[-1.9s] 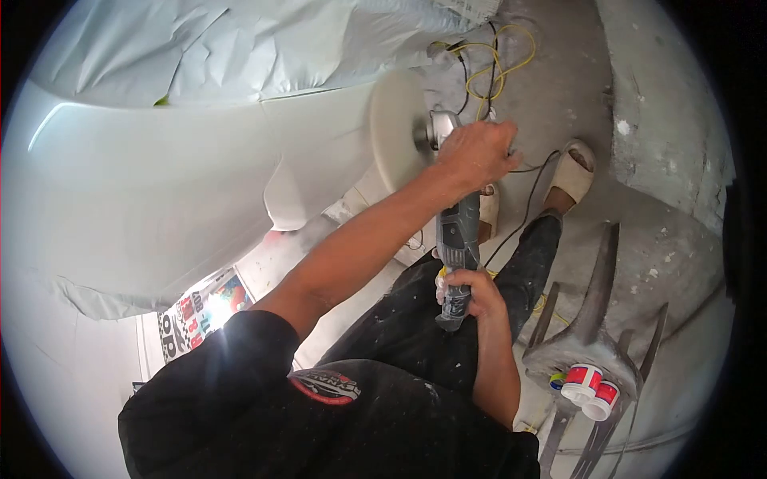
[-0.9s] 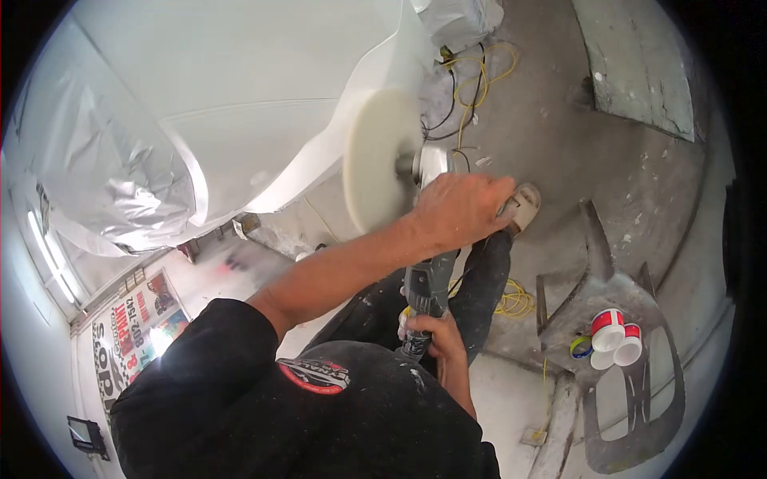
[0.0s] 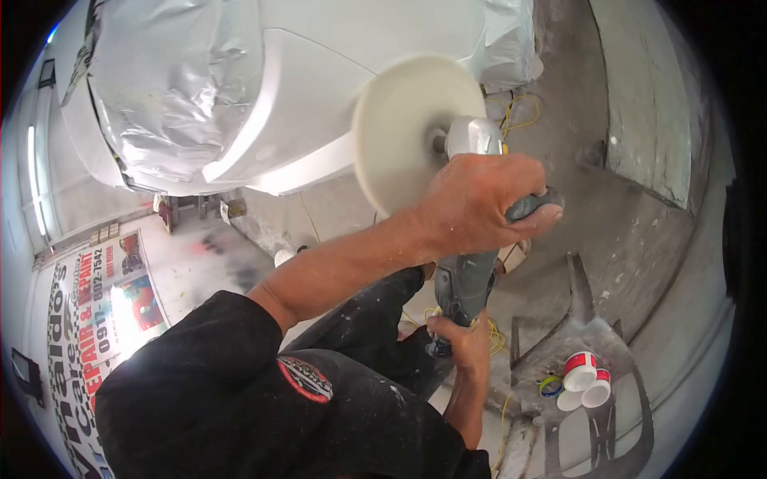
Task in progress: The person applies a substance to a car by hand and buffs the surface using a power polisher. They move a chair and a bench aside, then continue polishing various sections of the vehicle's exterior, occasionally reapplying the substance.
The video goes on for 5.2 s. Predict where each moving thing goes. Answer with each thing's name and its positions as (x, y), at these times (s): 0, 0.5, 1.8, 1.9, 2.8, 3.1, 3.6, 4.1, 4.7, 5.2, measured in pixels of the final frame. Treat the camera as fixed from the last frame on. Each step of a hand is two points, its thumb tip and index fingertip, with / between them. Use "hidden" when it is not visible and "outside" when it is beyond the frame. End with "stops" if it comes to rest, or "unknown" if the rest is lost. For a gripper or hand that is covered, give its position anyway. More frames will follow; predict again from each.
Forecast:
grey power polisher with cream foam pad: (465, 198) (420, 209) (429, 68) outside (462, 114) outside (399, 240) (226, 265) (215, 262) (207, 259)
left hand: (545, 214)/(529, 194) (528, 251)/(496, 232) unknown
right hand: (430, 321)/(439, 304) (391, 356)/(402, 332) (432, 365)/(454, 320) (448, 345)/(473, 293) (437, 349)/(454, 315) (479, 298)/(499, 243) (411, 390)/(449, 354) (282, 366)/(307, 349) (273, 359)/(299, 340) (264, 336)/(282, 314)

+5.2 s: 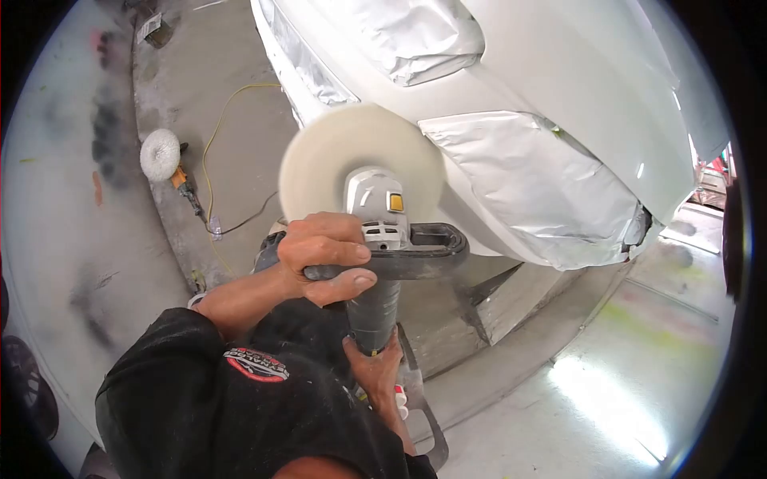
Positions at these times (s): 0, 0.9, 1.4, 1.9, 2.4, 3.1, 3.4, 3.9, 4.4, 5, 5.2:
grey power polisher with cream foam pad: (375, 236) (507, 221) outside (517, 99) outside hidden hidden hidden hidden hidden hidden
left hand: (367, 275)/(365, 255) (563, 378)/(571, 357) unknown
right hand: (347, 337)/(374, 321) (379, 336)/(409, 324) (250, 189)/(301, 154) (343, 320)/(391, 297) (334, 313)/(420, 278) unknown

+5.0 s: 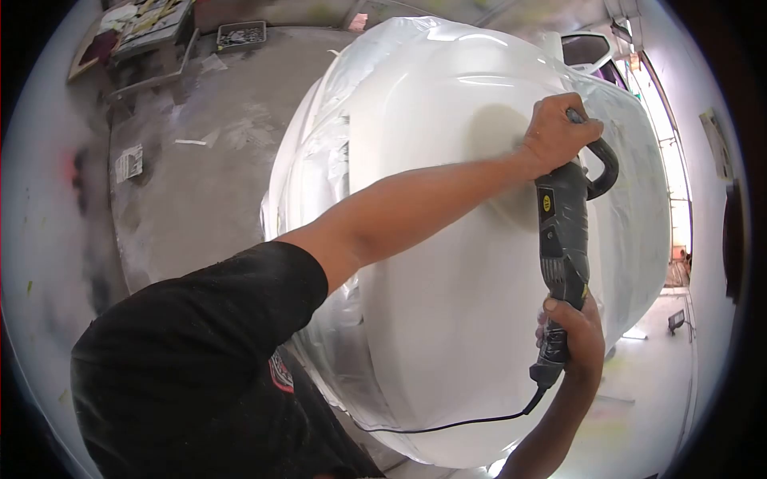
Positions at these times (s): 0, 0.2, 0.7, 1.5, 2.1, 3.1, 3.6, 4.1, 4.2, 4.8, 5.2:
grey power polisher with cream foam pad: (558, 204) (544, 206) (495, 362) (449, 57) (397, 156) outside (394, 10) outside outside (327, 52) (299, 101)
left hand: (598, 129)/(580, 130) (588, 134)/(565, 134) (566, 338)/(544, 323) outside/(470, 13) (452, 71)/(437, 76) outside outside outside outside outside (264, 59)/(278, 42)
right hand: (551, 306)/(555, 289) (534, 333)/(543, 306) (453, 472)/(467, 458) (436, 172)/(470, 177) (302, 341)/(364, 327) (296, 24)/(337, 49) (295, 32)/(318, 57) (370, 1)/(399, 23) (368, 1)/(397, 21) (250, 59)/(263, 85) (225, 93)/(242, 124)

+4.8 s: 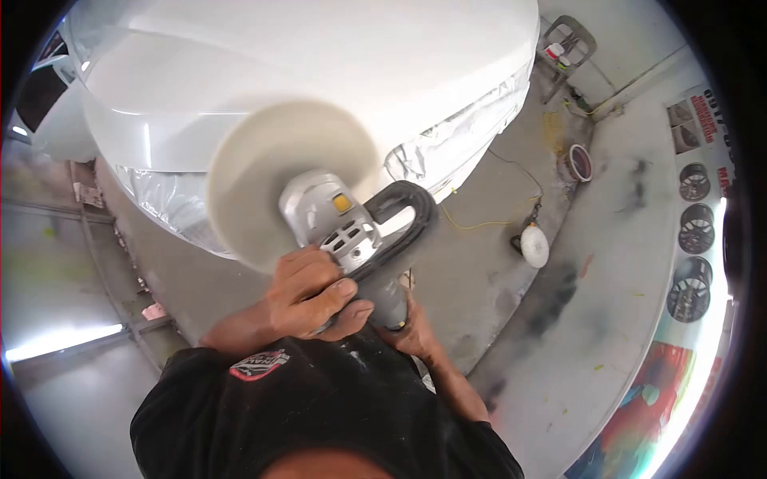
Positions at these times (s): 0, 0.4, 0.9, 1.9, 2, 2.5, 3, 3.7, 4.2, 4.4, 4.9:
grey power polisher with cream foam pad: (345, 237) (447, 200) (371, 263) (485, 214) (490, 204) (494, 213) (548, 173) (562, 141) (565, 134) (565, 133) (569, 129)
left hand: (371, 300)/(354, 287) (494, 239)/(511, 221) (426, 318)/(427, 306) (526, 227)/(534, 216) (536, 217)/(536, 211) (533, 220)/(535, 213) (589, 185)/(584, 181) (592, 148)/(590, 144) (597, 138)/(595, 134) stops
right hand: (377, 325)/(388, 286) (439, 300)/(447, 260) (388, 343)/(395, 292) (475, 289)/(469, 272) (479, 283)/(472, 269) (488, 291)/(477, 274) (533, 253)/(528, 242) (568, 201)/(555, 194) (579, 195)/(562, 193) (576, 196)/(563, 196) (581, 190)/(570, 189)

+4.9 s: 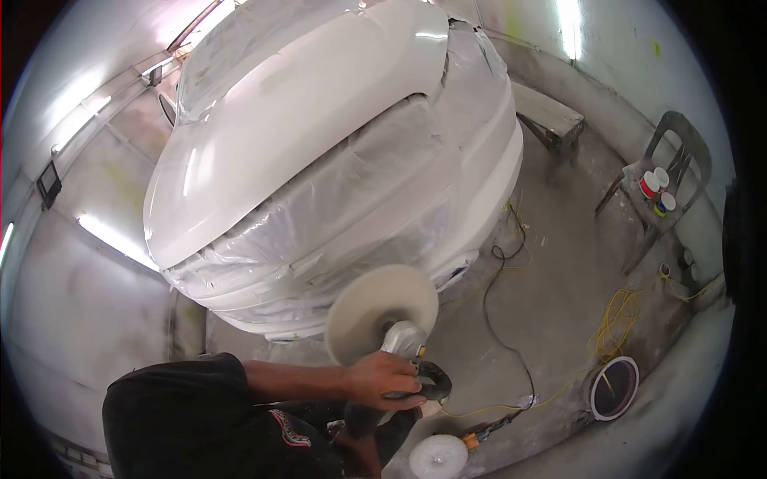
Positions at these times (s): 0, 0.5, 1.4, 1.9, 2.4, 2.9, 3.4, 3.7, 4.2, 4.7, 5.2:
grey power polisher with cream foam pad: (398, 357) (405, 355) (412, 360) (332, 261) (277, 224) (388, 146) (449, 90) (467, 55) (463, 87) (457, 56) (452, 52)
left hand: (417, 400)/(416, 389) (429, 392)/(425, 383) (435, 402)/(431, 393) (318, 329)/(292, 303) (266, 235)/(239, 215) (445, 109)/(429, 83) (508, 69)/(499, 51) (509, 30)/(497, 25) (517, 63)/(507, 47) (505, 26)/(492, 21) (497, 10)/(477, 17)
right hand: (335, 437)/(336, 425) (338, 437)/(341, 422) (339, 433)/(347, 423) (307, 393)/(329, 370) (301, 359)/(315, 342) (423, 295)/(422, 283) (483, 210)/(476, 212) (489, 151)/(485, 154) (508, 200)/(501, 205) (494, 163)/(492, 168) (501, 165)/(500, 167)

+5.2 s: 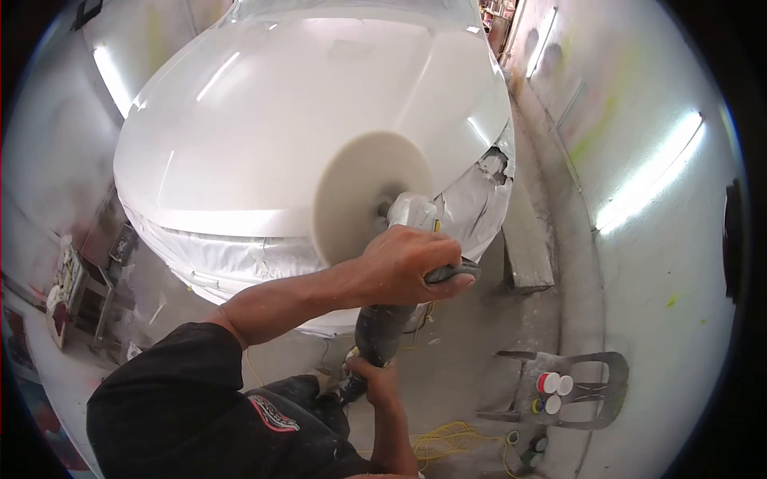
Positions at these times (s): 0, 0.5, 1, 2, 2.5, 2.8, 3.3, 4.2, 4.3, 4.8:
grey power polisher with cream foam pad: (399, 251) (349, 255) (491, 175) (538, 73) (531, 59) (525, 53) (526, 57) (564, 118) (564, 127) (591, 193)
left hand: (466, 283)/(438, 270) (387, 293)/(370, 268) (501, 109)/(487, 114) (540, 40)/(528, 40) (533, 32)/(522, 32) (524, 27)/(515, 27) (531, 33)/(523, 33) (577, 92)/(571, 87) (571, 101)/(566, 93) (610, 190)/(612, 182)
right hand: (345, 362)/(353, 353) (353, 380)/(361, 360) (500, 285)/(487, 251) (551, 118)/(546, 117) (543, 93)/(540, 94) (535, 79)/(533, 80) (534, 87)/(531, 88) (569, 179)/(548, 163) (572, 188)/(555, 168) (594, 243)/(578, 240)

